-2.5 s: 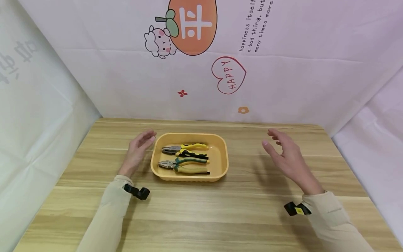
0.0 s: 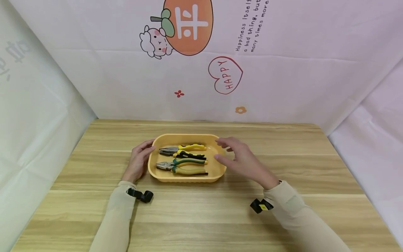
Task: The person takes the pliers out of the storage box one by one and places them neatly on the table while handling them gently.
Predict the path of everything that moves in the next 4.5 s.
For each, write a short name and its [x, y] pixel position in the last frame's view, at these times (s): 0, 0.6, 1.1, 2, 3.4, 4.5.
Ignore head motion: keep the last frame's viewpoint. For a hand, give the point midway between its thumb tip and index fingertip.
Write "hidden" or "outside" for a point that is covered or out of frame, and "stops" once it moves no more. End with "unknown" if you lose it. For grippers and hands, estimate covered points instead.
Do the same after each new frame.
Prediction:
right hand: [219, 150] [201, 157] [191, 163] [189, 166] stops

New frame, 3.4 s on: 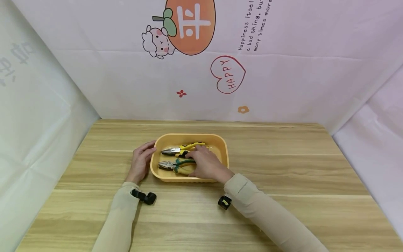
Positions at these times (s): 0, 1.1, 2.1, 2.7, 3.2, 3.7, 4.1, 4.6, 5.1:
green and yellow handled pliers: [181, 166] [181, 166] [193, 150] [213, 144] [231, 142] [240, 141] [242, 141] [243, 144] [243, 146]
right hand: [190, 167] [190, 167] [203, 153] [223, 149] [239, 148] [247, 148] [249, 149] [249, 151] [248, 154]

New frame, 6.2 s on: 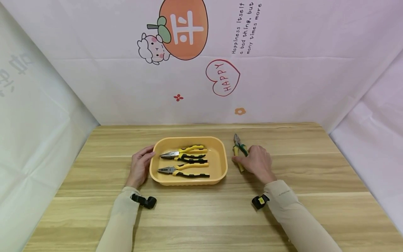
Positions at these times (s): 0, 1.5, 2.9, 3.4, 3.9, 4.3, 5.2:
right hand: [245, 159] [243, 160] [245, 153] [243, 147] [235, 144] [228, 144] [210, 152]

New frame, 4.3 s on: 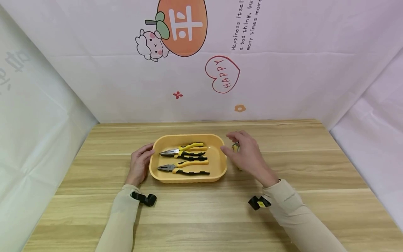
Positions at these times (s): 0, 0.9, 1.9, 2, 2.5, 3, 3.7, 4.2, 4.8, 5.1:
right hand: [228, 142] [210, 149] [200, 152] [200, 152] [195, 151] [191, 151] stops

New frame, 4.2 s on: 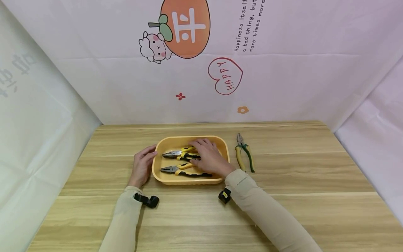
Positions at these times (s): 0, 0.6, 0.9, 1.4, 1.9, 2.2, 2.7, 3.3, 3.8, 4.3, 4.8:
yellow and black needle-nose pliers: [184, 152] [186, 152] [186, 152] [187, 152] [187, 152] [187, 152] [187, 152] [189, 148] [194, 142] [203, 143] [218, 142]
right hand: [192, 152] [194, 152] [194, 152] [193, 154] [194, 155] [194, 156] [194, 156] [195, 152] [201, 147] [210, 148] [225, 148]

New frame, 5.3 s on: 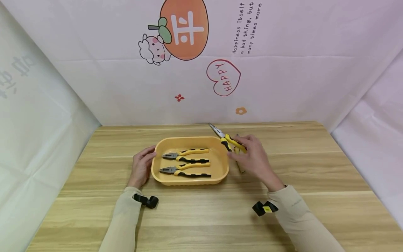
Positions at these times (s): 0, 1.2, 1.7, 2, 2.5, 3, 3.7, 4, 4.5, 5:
yellow and black needle-nose pliers: [228, 141] [254, 142] [261, 146] [262, 149] [260, 151] stops
right hand: [234, 145] [259, 147] [266, 151] [267, 153] [265, 154] stops

